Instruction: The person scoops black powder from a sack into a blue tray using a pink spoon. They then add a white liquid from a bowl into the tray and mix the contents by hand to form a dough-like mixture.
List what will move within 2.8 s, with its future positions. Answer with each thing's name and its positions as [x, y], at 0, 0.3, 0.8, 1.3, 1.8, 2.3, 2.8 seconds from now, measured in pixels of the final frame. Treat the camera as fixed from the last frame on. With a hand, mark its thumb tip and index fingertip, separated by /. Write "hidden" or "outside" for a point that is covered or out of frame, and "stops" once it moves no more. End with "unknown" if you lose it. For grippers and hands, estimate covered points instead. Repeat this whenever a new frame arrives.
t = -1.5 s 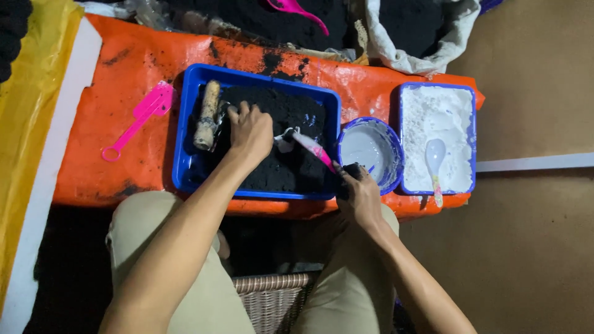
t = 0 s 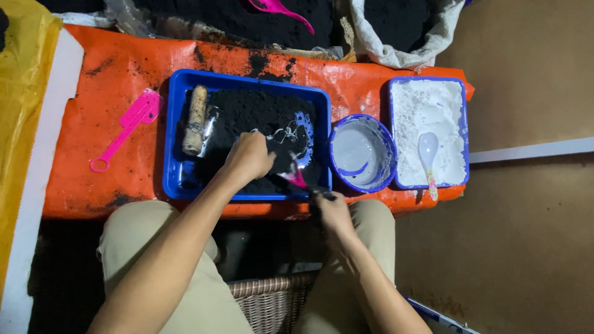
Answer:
pink spoon with white residue: [299, 179] [310, 145] [315, 145] [314, 154] [317, 151] [310, 157] [309, 154]
left hand: [272, 154]/[261, 154] [267, 136]/[260, 131] [288, 142]/[263, 112] [295, 145]/[282, 112] [293, 148]/[278, 115] [290, 147]/[276, 113] [289, 138]/[283, 111]
right hand: [316, 198]/[311, 203] [320, 187]/[320, 165] [328, 173]/[332, 178] [324, 179]/[331, 196] [329, 173]/[328, 193] [325, 178]/[322, 201] [322, 174]/[330, 197]

